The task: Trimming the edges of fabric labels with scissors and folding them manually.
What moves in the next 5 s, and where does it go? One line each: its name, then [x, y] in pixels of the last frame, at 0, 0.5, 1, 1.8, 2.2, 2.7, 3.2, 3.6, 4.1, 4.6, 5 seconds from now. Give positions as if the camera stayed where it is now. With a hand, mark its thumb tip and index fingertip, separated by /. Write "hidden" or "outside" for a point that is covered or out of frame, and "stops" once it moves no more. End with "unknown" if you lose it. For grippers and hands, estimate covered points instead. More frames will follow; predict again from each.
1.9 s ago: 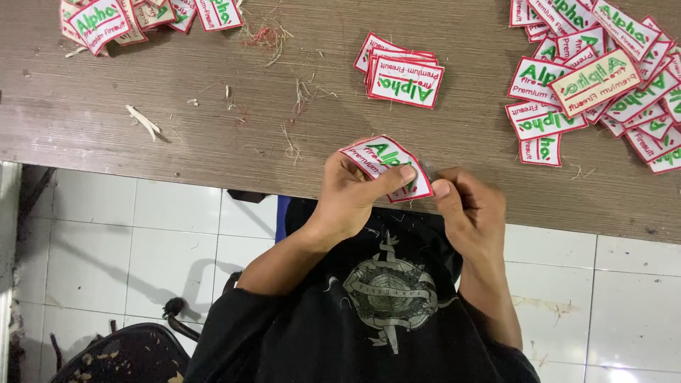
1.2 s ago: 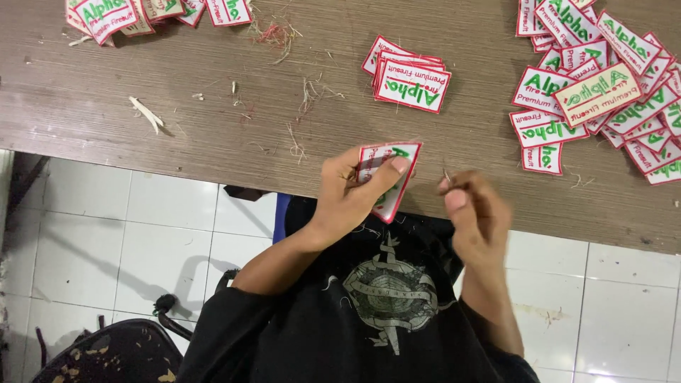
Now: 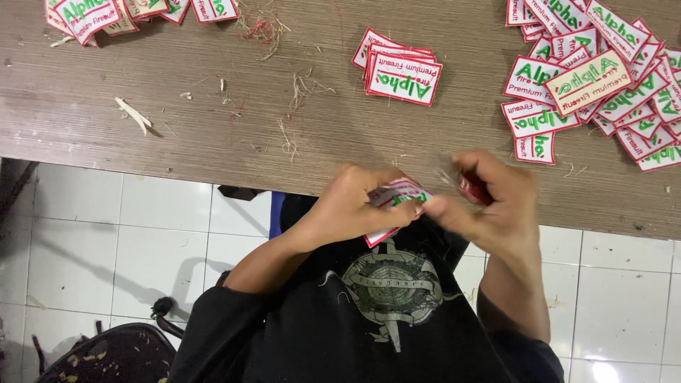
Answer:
white Alpha fabric label with red border: [396, 206] [400, 133] [362, 151] [374, 164] [397, 200] [392, 208] [385, 210] [386, 215] [392, 202] [405, 212] [416, 201]
red-handled thread snips: [464, 184] [474, 148] [428, 169] [448, 175] [458, 181] [488, 172] [439, 197] [447, 199] [462, 186] [450, 200] [465, 192]
left hand: [412, 207]/[415, 198] [296, 97]/[295, 67] [394, 163]/[385, 164] [403, 177]/[386, 187] [401, 186]/[393, 196] [398, 189]/[359, 208] [393, 191]/[393, 204] [394, 194]/[393, 207] [393, 186]/[406, 168] [410, 175]/[409, 163] [381, 167]/[375, 157]
right hand: [428, 202]/[447, 173] [448, 151]/[440, 160] [440, 163]/[418, 174] [443, 167]/[431, 171] [423, 170]/[421, 168] [473, 167]/[473, 157] [419, 190]/[437, 186] [415, 204]/[434, 183] [450, 184]/[451, 172] [422, 191]/[421, 205] [439, 182]/[441, 190]

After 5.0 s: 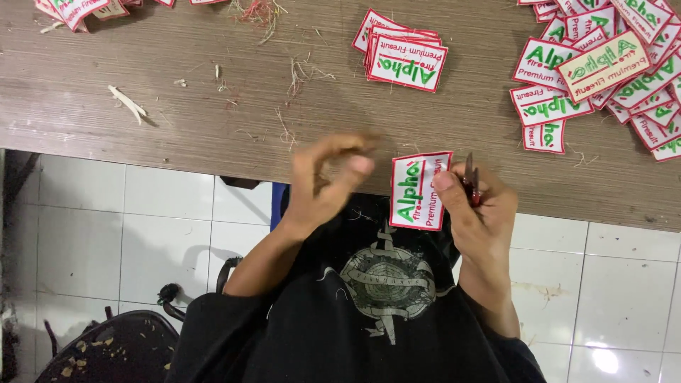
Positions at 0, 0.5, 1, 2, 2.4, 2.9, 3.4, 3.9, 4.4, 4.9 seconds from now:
white Alpha fabric label with red border: [419, 191] [414, 190] [407, 197] [414, 172] [411, 174] [411, 180] [408, 176] [406, 177] [436, 148] [412, 166]
red-handled thread snips: [471, 183] [447, 193] [446, 192] [449, 181] [444, 183] [437, 179] [438, 181] [429, 179] [458, 204] [435, 181]
left hand: [383, 157]/[376, 146] [397, 168]/[405, 158] [395, 174]/[406, 166] [401, 161]/[407, 146] [402, 164]/[407, 152] [403, 165]/[402, 154] [397, 168]/[397, 157] [399, 165]/[398, 153] [393, 160]/[379, 131] [391, 163]/[405, 154]
right hand: [444, 172]/[446, 180] [426, 184]/[449, 181] [427, 183]/[450, 180] [435, 176]/[454, 176] [429, 175]/[442, 178] [429, 172]/[437, 182] [421, 175]/[441, 182] [421, 173]/[430, 182] [441, 167]/[453, 173] [416, 178]/[438, 175]

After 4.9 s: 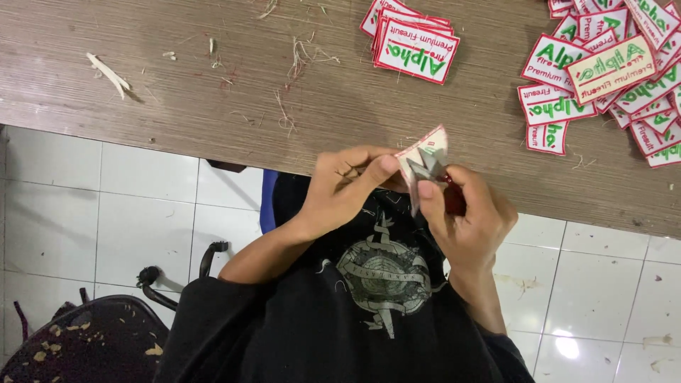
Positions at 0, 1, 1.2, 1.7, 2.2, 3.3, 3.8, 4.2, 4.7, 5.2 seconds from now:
white Alpha fabric label with red border: [422, 165] [416, 170] [415, 172] [411, 180] [406, 187] [399, 176] [400, 184] stops
red-handled thread snips: [443, 181] [443, 175] [442, 179] [439, 186] [439, 180] [447, 173] [455, 178] [455, 178] [446, 178] [435, 201]
left hand: [400, 161]/[415, 152] [399, 172]/[408, 157] [397, 171]/[405, 155] [394, 172]/[406, 157] [396, 167]/[408, 153] [387, 167]/[403, 155] [389, 166]/[406, 151] [390, 172]/[405, 154] [390, 177]/[405, 165] [391, 173]/[403, 155]
right hand: [424, 177]/[445, 174] [441, 167]/[441, 186] [437, 172]/[440, 188] [418, 175]/[431, 188] [434, 173]/[437, 194] [430, 170]/[453, 157] [435, 177]/[457, 164] [439, 170]/[458, 165] [434, 185]/[454, 173] [414, 203]/[436, 193]

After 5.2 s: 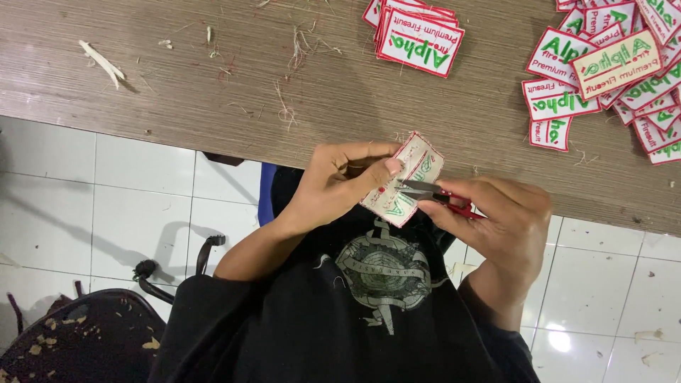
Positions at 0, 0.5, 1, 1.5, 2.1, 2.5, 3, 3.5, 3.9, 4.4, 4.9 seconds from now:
white Alpha fabric label with red border: [404, 179] [403, 184] [438, 158] [468, 139] [433, 130] [423, 140] [402, 168] [409, 189] [409, 181] [408, 176] [395, 177]
red-handled thread snips: [439, 196] [466, 170] [516, 145] [555, 131] [448, 178] [435, 180] [431, 203] [469, 176] [468, 167] [467, 163] [445, 159]
left hand: [396, 167]/[408, 149] [422, 195]/[417, 156] [427, 202]/[427, 198] [420, 199]/[426, 166] [399, 176]/[409, 171] [398, 177]/[410, 170] [402, 198]/[402, 198] [374, 115]/[373, 103] [396, 152]/[397, 134] [392, 159]/[393, 138] [378, 151]/[381, 136]
right hand: [418, 198]/[440, 188] [427, 163]/[437, 164] [478, 140]/[471, 145] [519, 136]/[505, 141] [421, 178]/[452, 172] [424, 176]/[440, 184] [427, 170]/[431, 167] [437, 171]/[434, 183] [433, 162]/[429, 173] [431, 159]/[429, 165] [438, 150]/[428, 143]

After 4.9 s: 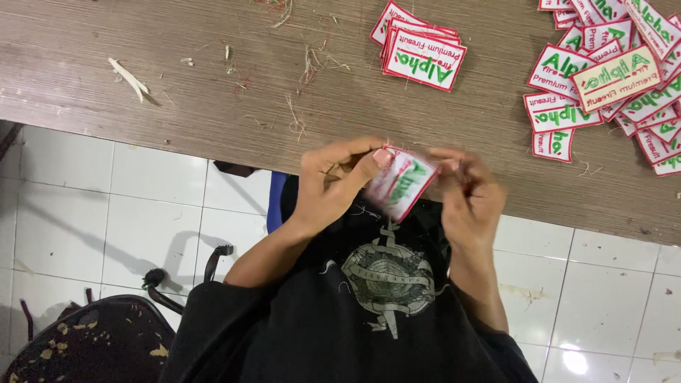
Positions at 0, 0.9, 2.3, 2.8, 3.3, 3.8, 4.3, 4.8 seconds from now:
white Alpha fabric label with red border: [400, 183] [397, 204] [428, 158] [425, 156] [414, 166] [417, 173] [423, 180] [414, 170]
red-handled thread snips: [449, 167] [448, 179] [435, 172] [441, 178] [436, 181] [431, 180] [469, 181] [460, 177]
left hand: [384, 158]/[387, 144] [398, 171]/[404, 165] [399, 170]/[406, 156] [395, 171]/[399, 154] [398, 172]/[400, 156] [397, 178]/[401, 164] [348, 106]/[364, 83] [406, 172]/[409, 160]
right hand: [442, 158]/[432, 152] [446, 178]/[446, 194] [416, 170]/[437, 171] [423, 171]/[447, 173] [419, 177]/[440, 178] [420, 177]/[437, 178] [442, 168]/[446, 174] [455, 180]/[464, 163]

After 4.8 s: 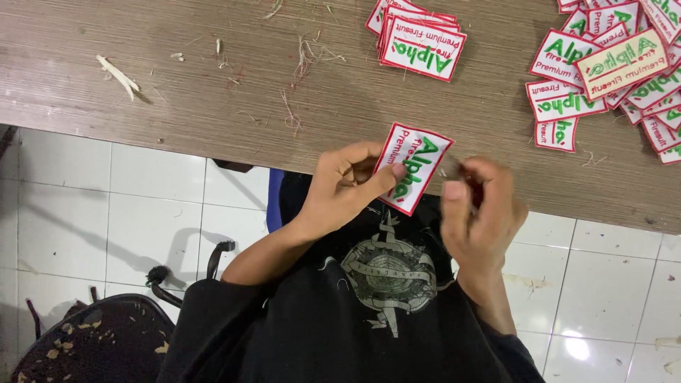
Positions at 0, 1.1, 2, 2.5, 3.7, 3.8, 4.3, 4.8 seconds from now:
white Alpha fabric label with red border: [412, 168] [414, 173] [411, 179] [417, 174] [435, 157] [432, 160] [445, 157] [440, 160]
red-handled thread snips: [460, 174] [453, 189] [446, 189] [466, 181] [462, 182] [461, 186] [488, 184] [478, 174]
left hand: [404, 171]/[406, 157] [400, 174]/[408, 165] [397, 176]/[404, 171] [399, 169]/[413, 167] [400, 168]/[410, 159] [400, 169]/[411, 159] [409, 173]/[418, 147] [409, 172]/[416, 141]
right hand: [454, 178]/[464, 160] [432, 178]/[466, 173] [426, 184]/[452, 179] [432, 178]/[445, 172] [439, 178]/[475, 172] [442, 181]/[475, 174] [465, 185]/[497, 163] [462, 179]/[491, 160]

